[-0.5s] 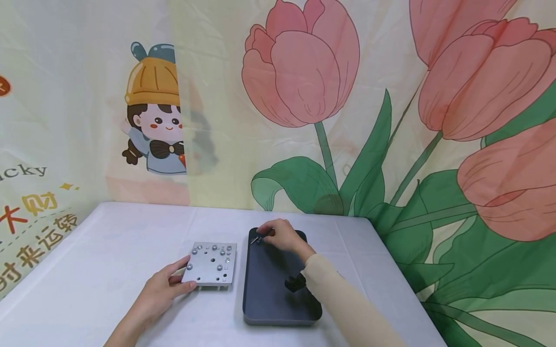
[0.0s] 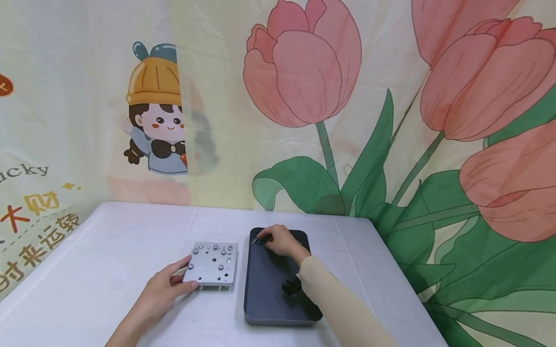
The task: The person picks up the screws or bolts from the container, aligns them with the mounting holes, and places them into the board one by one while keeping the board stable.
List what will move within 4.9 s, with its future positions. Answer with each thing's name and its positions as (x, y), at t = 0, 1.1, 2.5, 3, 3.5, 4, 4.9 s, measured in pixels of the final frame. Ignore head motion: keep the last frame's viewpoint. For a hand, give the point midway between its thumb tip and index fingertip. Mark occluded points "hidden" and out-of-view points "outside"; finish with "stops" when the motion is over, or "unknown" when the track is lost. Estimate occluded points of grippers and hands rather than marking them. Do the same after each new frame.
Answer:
small silver screw: (260, 241) (263, 249) (251, 238) (245, 241) (238, 247) (231, 262) (227, 272)
right hand: (259, 242) (260, 251) (248, 241) (240, 245) (234, 253) (228, 267) (224, 276)

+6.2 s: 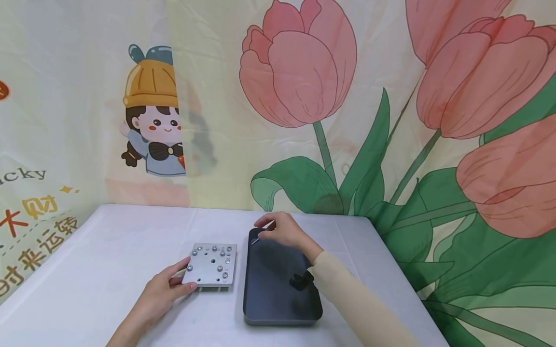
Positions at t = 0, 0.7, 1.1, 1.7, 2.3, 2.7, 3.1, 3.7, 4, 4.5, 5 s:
small silver screw: (254, 242) (254, 242) (254, 242) (254, 242) (259, 251) (261, 253) (262, 249) (263, 248) (260, 246) (250, 247) (235, 258)
right hand: (254, 233) (258, 239) (255, 243) (255, 246) (259, 251) (262, 253) (263, 249) (261, 247) (257, 246) (245, 249) (232, 259)

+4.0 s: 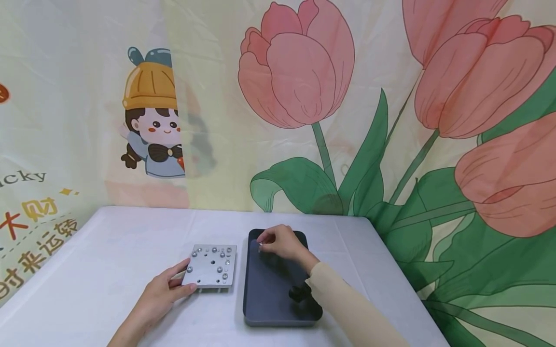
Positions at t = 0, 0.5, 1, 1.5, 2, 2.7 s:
small silver screw: (260, 247) (249, 247) (235, 259) (221, 272) (217, 278) (216, 279)
right hand: (257, 247) (245, 250) (232, 260) (218, 273) (215, 277) (215, 279)

